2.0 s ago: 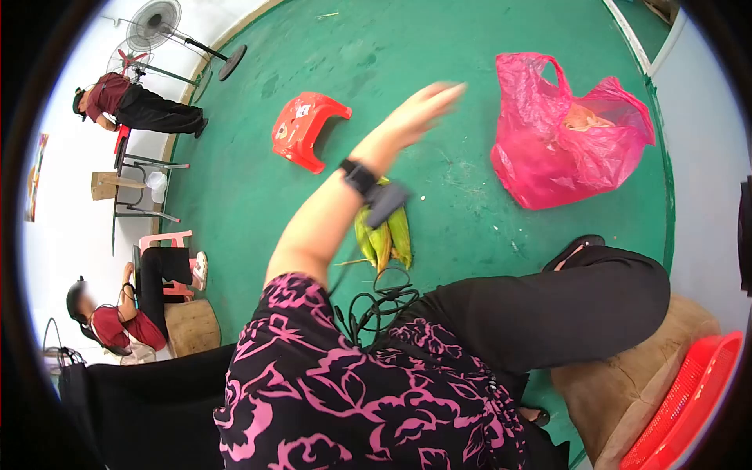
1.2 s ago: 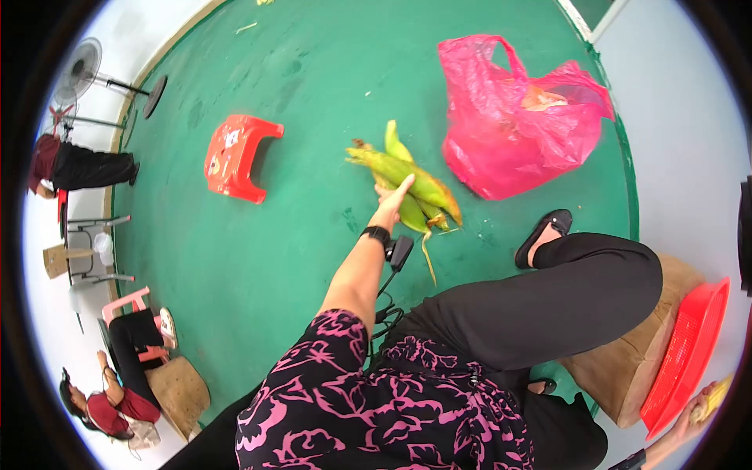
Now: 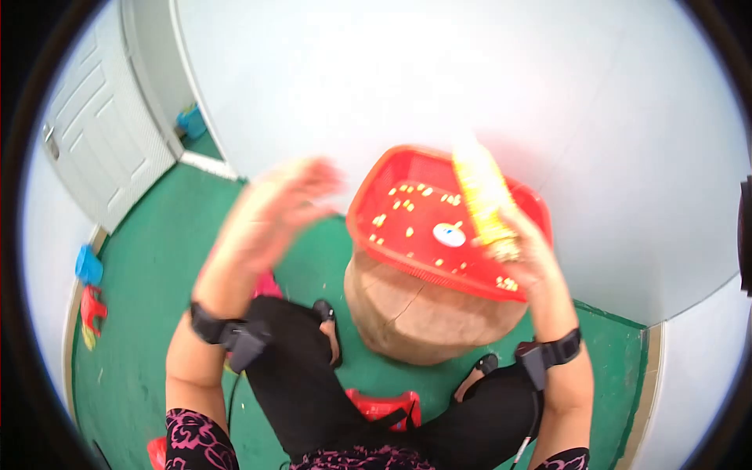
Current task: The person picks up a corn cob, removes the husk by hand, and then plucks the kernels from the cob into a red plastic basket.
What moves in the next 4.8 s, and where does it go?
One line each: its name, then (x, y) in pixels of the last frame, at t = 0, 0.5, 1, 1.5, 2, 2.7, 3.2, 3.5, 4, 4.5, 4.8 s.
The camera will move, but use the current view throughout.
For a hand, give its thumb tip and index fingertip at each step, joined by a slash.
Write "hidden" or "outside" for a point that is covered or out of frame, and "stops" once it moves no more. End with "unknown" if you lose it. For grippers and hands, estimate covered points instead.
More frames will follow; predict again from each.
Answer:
husked yellow corn cob: (484, 197) (458, 166) (448, 174) (434, 178) (426, 167) (442, 178) (438, 178) (438, 180) (433, 164) (439, 180) (441, 168)
left hand: (295, 169)/(320, 166) (460, 145)/(456, 145) (452, 153)/(443, 150) (438, 154)/(432, 154) (423, 137)/(422, 140) (439, 146)/(437, 149) (438, 147)/(436, 149) (438, 148)/(435, 150) (434, 136)/(430, 137) (434, 142)/(439, 148) (448, 146)/(438, 140)
right hand: (504, 207)/(489, 203) (522, 176)/(493, 191) (493, 195)/(479, 197) (486, 202)/(474, 203) (492, 209)/(490, 210) (493, 203)/(482, 204) (489, 214)/(493, 211) (487, 214)/(488, 211) (495, 200)/(487, 198) (492, 213)/(493, 202) (491, 218)/(492, 212)

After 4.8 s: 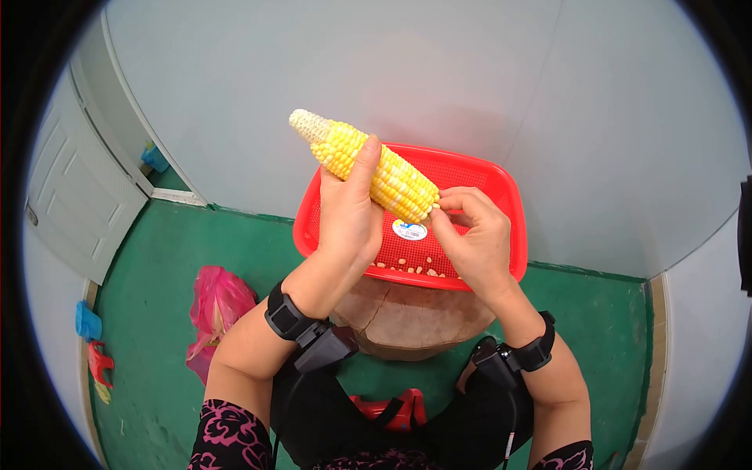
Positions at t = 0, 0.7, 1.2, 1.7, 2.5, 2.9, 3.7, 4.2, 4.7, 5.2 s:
husked yellow corn cob: (368, 166) (375, 170) (370, 167) (376, 172) (376, 177) (358, 161) (362, 159) (345, 143) (376, 176) (394, 191)
left hand: (367, 140)/(361, 134) (359, 139)/(370, 138) (354, 139)/(365, 137) (367, 152)/(371, 144) (368, 148)/(371, 143) (346, 135)/(348, 129) (358, 136)/(353, 125) (354, 126)/(335, 115) (367, 145)/(367, 139) (376, 153)/(387, 150)
right hand: (440, 209)/(439, 202) (445, 185)/(433, 184) (444, 200)/(448, 199) (445, 185)/(432, 193) (442, 198)/(442, 197) (459, 209)/(457, 209) (329, 314)/(312, 300) (318, 311)/(313, 289) (305, 336)/(303, 301) (311, 354)/(305, 298)

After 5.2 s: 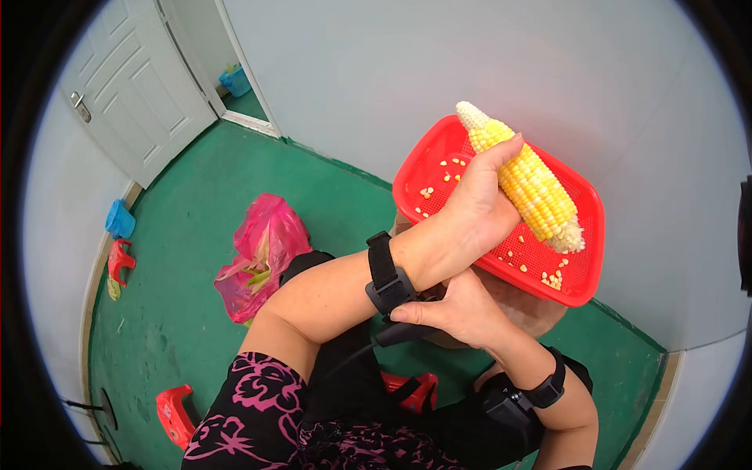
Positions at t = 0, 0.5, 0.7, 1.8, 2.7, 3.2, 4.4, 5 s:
husked yellow corn cob: (522, 177) (468, 137) (479, 139) (483, 163) (494, 164) stops
left hand: (519, 135)/(523, 136) (482, 113)/(458, 106) (492, 119)/(470, 107) (480, 130)/(477, 129) (501, 130)/(498, 135) (495, 126)/(489, 130) (497, 130)/(489, 130) (488, 126)/(488, 133)
right hand: (395, 314)/(399, 254) (405, 296)/(398, 265) (396, 315)/(392, 279) (532, 224)/(523, 228) (544, 204)/(542, 200) (538, 204)/(539, 204) (526, 202)/(534, 190) (544, 197)/(531, 193)

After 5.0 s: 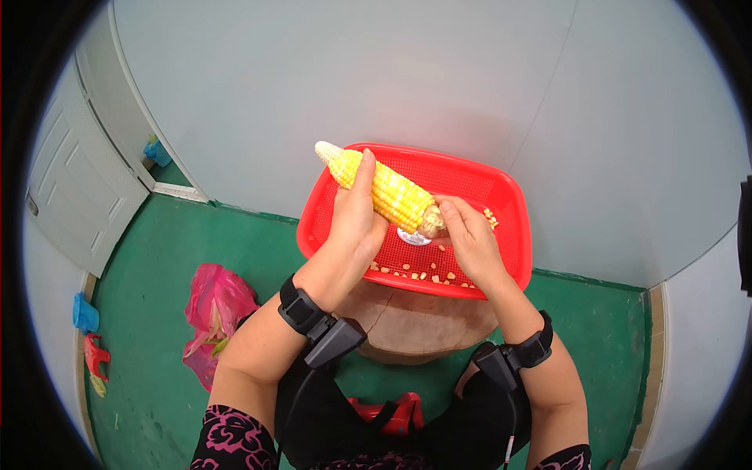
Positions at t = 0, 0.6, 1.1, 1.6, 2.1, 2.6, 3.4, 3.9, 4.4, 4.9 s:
left hand: (367, 153)/(374, 158) (363, 153)/(364, 158) (375, 161)/(378, 163) (368, 161)/(372, 164) (359, 158)/(362, 162) (386, 169)/(380, 169) (381, 164)/(377, 169) (374, 162)/(374, 168) (376, 164)/(387, 171) (368, 169)/(376, 169)
right hand: (442, 205)/(432, 203) (440, 223)/(446, 206) (424, 220)/(428, 201) (434, 211)/(431, 205) (434, 235)/(437, 226) (426, 217)/(432, 200) (425, 234)/(430, 223) (440, 219)/(446, 202) (436, 214)/(432, 202) (423, 224)/(436, 200)

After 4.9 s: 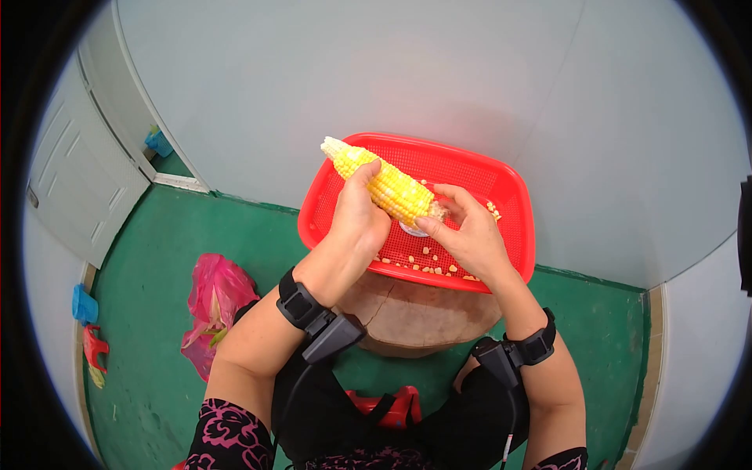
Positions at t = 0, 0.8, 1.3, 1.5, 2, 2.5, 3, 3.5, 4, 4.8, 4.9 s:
left hand: (372, 157)/(379, 158) (383, 148)/(389, 154) (371, 151)/(380, 159) (375, 153)/(382, 160) (382, 158)/(385, 158) (387, 158)/(391, 161) (375, 157)/(392, 163) (374, 157)/(392, 161) (384, 149)/(392, 157) stops
right hand: (427, 214)/(439, 190) (441, 208)/(441, 188) (430, 222)/(437, 210) (429, 224)/(436, 208) (443, 223)/(450, 217) (427, 214)/(435, 197) (436, 205)/(435, 193) (436, 204)/(435, 197) (439, 201)/(433, 191) stops

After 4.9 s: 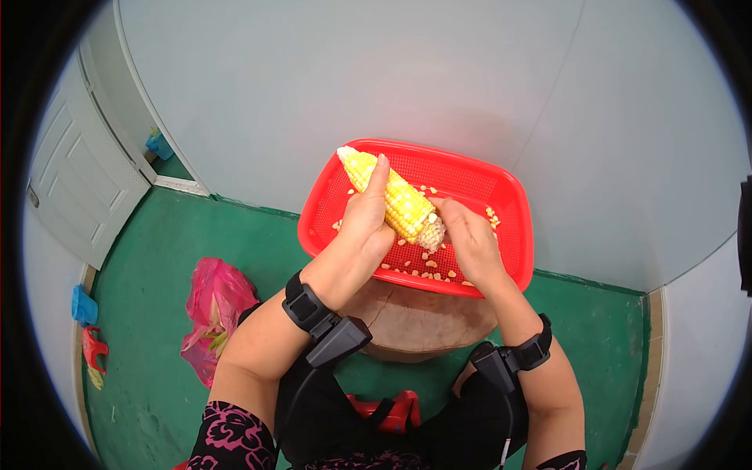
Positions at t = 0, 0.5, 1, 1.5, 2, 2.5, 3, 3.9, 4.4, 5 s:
right hand: (440, 207)/(433, 198) (434, 215)/(434, 198) (435, 215)/(435, 193) (444, 211)/(442, 195) (441, 206)/(431, 203) (423, 222)/(430, 203) (427, 216)/(430, 196) (431, 215)/(429, 199) (429, 211)/(428, 206) (438, 213)/(435, 194)

